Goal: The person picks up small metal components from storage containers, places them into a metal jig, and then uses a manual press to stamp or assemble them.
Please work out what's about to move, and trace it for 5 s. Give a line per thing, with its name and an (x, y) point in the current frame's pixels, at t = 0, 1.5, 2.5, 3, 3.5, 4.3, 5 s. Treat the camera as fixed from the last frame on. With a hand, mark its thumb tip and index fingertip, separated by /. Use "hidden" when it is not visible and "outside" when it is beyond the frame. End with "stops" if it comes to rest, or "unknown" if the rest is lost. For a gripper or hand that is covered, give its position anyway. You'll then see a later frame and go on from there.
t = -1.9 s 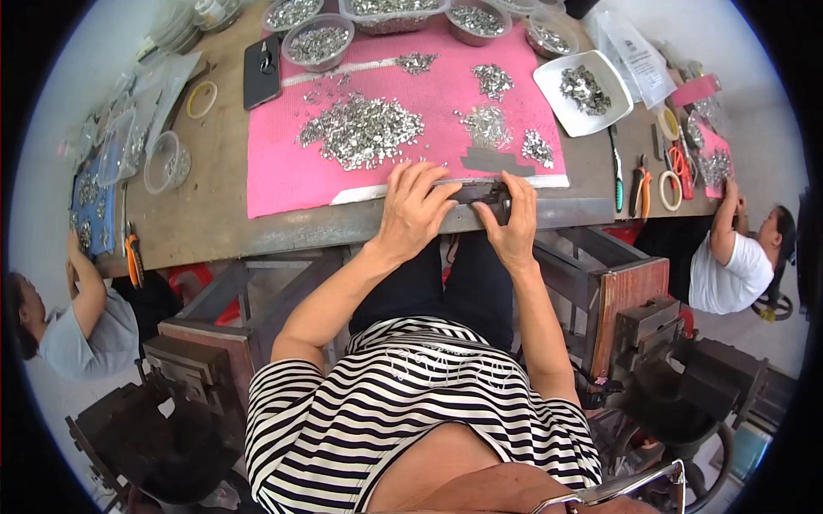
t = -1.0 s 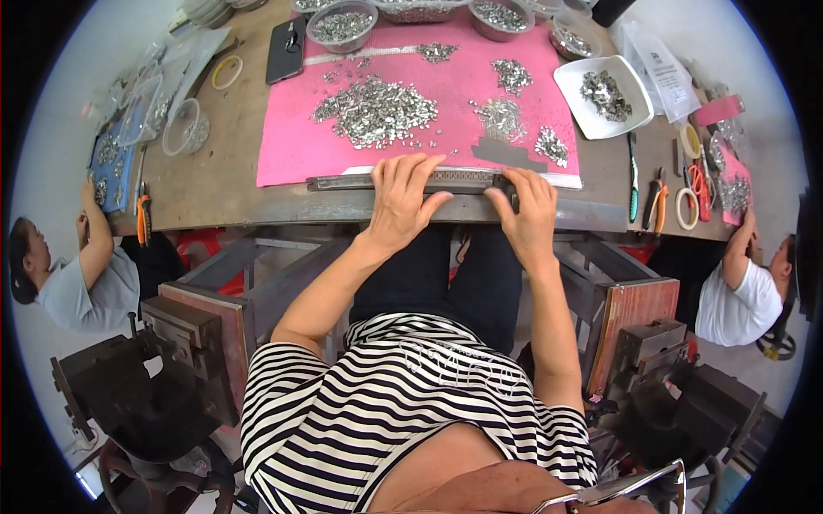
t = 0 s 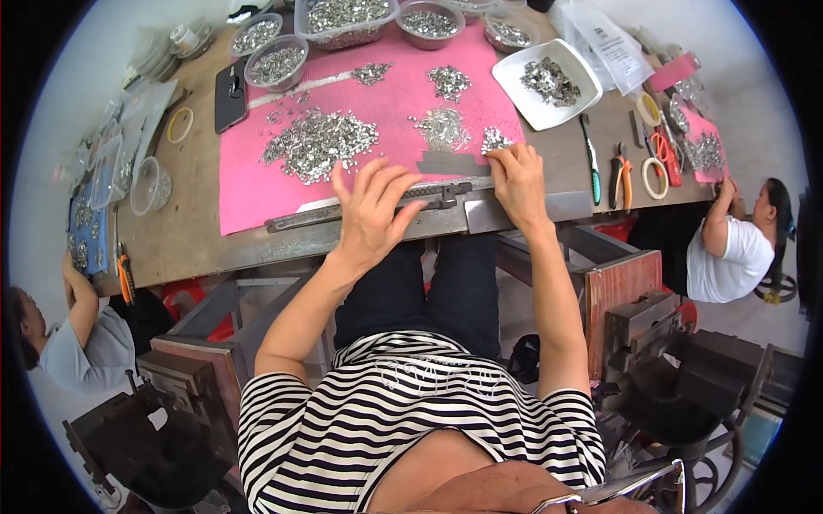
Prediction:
left hand: (418, 202)/(415, 174) (417, 173)/(410, 169) (414, 194)/(413, 190) (409, 188)/(417, 183) (420, 197)/(417, 178) (391, 199)/(405, 190) (389, 197)/(402, 189)
right hand: (492, 161)/(491, 156) (490, 148)/(491, 142) (455, 174)/(459, 169) (439, 194)/(435, 189) (521, 169)/(521, 162) (516, 162)/(519, 159) (497, 174)/(500, 171)

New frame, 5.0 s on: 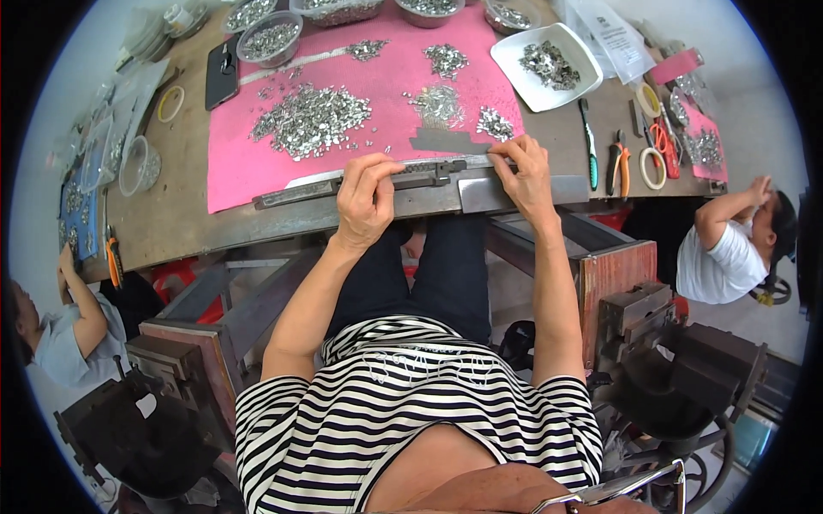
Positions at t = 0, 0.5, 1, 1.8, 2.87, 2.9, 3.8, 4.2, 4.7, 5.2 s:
left hand: (383, 172)/(396, 164) (385, 173)/(399, 165) (325, 152)/(324, 140) (344, 148)/(344, 143) (140, 161)/(133, 154) (145, 162)/(137, 152) (337, 147)/(336, 141) (350, 148)/(347, 141) (340, 150)/(341, 146) (341, 153)/(341, 149)
right hand: (495, 154)/(498, 151) (442, 171)/(445, 164) (444, 169)/(449, 160) (386, 138)/(384, 131) (479, 153)/(480, 146) (479, 153)/(479, 146) (362, 135)/(362, 131) stops

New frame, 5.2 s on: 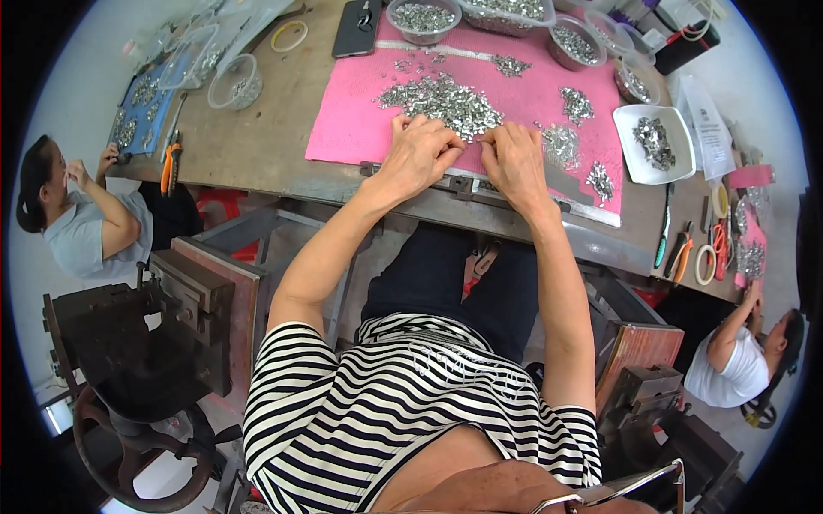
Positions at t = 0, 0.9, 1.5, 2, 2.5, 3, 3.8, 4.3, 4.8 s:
left hand: (455, 151)/(455, 147) (449, 154)/(447, 153) (449, 154)/(448, 152) (478, 186)/(478, 180) (464, 167)/(467, 161) (457, 144)/(457, 141) (453, 150)/(450, 148) (451, 152)/(451, 149) (476, 174)/(477, 169)
right hand: (485, 143)/(487, 139) (498, 184)/(500, 179) (478, 139)/(482, 136) (503, 180)/(509, 175) (492, 191)/(495, 185) (497, 139)/(498, 134) (505, 191)/(507, 187) (483, 135)/(491, 133) (507, 167)/(512, 166)

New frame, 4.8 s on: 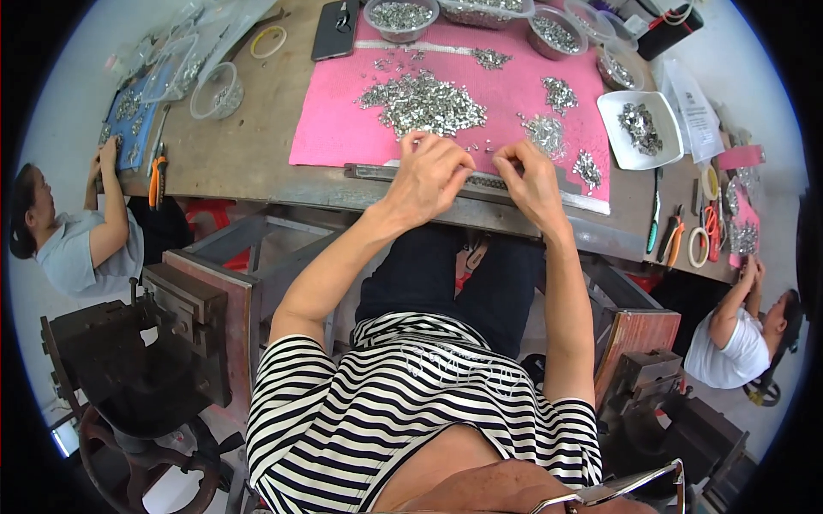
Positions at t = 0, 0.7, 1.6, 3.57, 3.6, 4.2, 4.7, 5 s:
left hand: (463, 170)/(463, 165) (448, 163)/(451, 153) (430, 146)/(432, 140) (447, 152)/(444, 150) (452, 156)/(449, 154) (488, 191)/(490, 183) (436, 157)/(438, 150) (438, 156)/(442, 149)
right hand: (494, 162)/(498, 161) (496, 190)/(502, 185) (469, 139)/(464, 133) (489, 151)/(491, 149) (494, 156)/(496, 154) (508, 193)/(510, 186) (460, 135)/(464, 134) (458, 133)/(461, 133)

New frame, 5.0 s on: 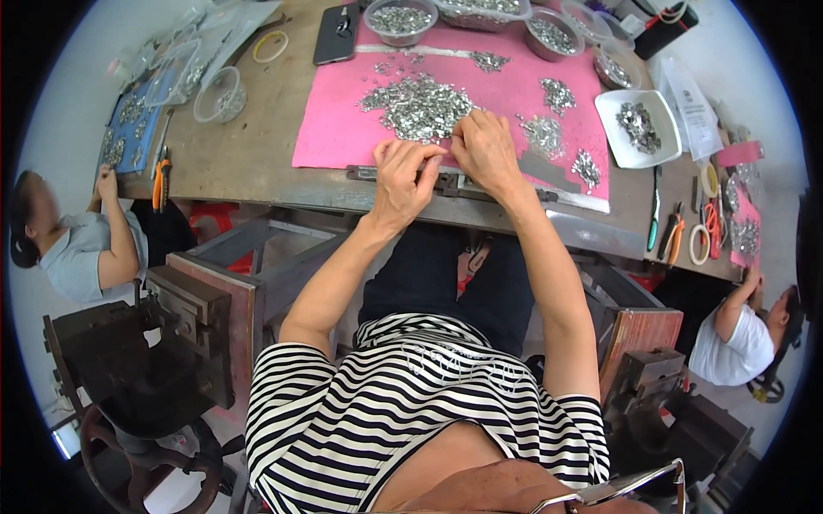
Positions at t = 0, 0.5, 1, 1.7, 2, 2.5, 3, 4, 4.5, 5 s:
handful of small silver metal components: hidden hidden hidden hidden hidden hidden hidden outside (506, 83) (506, 121)
left hand: (437, 158)/(441, 151) (489, 184)/(483, 169) (457, 193)/(446, 171) (454, 203)/(443, 188) (453, 186)/(445, 171) (457, 175)/(462, 152) (468, 119)/(470, 95) outside (483, 57)/(502, 56) (494, 60)/(502, 74)
right hand: (457, 135)/(460, 135) (516, 193)/(518, 188) (529, 212)/(540, 188) (527, 217)/(541, 198) (532, 211)/(543, 187) (539, 162)/(540, 143) (519, 97)/(518, 75) outside (538, 66)/(512, 60) (545, 80)/(512, 78)

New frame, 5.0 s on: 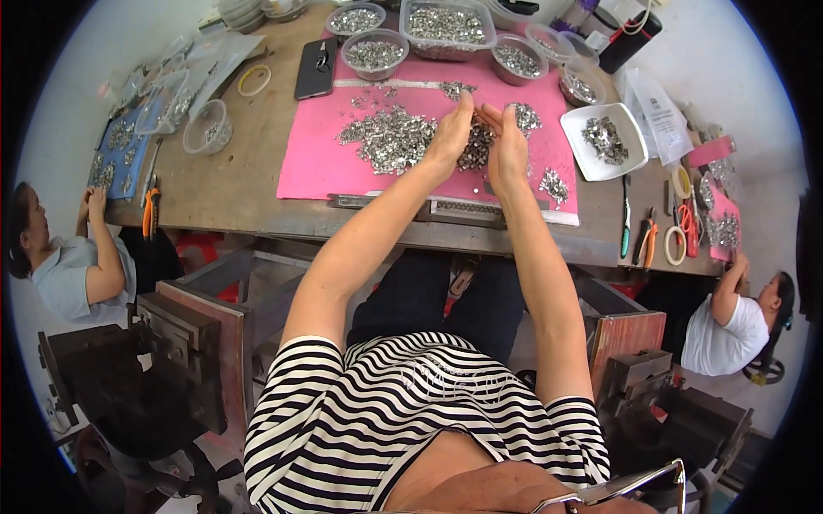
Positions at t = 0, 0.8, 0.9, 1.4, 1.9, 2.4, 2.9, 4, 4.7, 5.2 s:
left hand: (463, 90)/(473, 101) (452, 194)/(460, 173) (442, 189)/(450, 175) (444, 174)/(445, 171) (445, 172)/(446, 165) (439, 207)/(437, 198) (435, 202)/(437, 195) (455, 172)/(454, 166) (454, 176)/(451, 169) (455, 178)/(451, 172)
right hand: (512, 105)/(482, 105) (485, 182)/(484, 174) (484, 188)/(484, 181) (472, 185)/(476, 180) (460, 175)/(465, 172) (457, 209)/(458, 201) (464, 188)/(463, 181) (480, 187)/(486, 186) (461, 205)/(463, 201) (471, 178)/(479, 178)

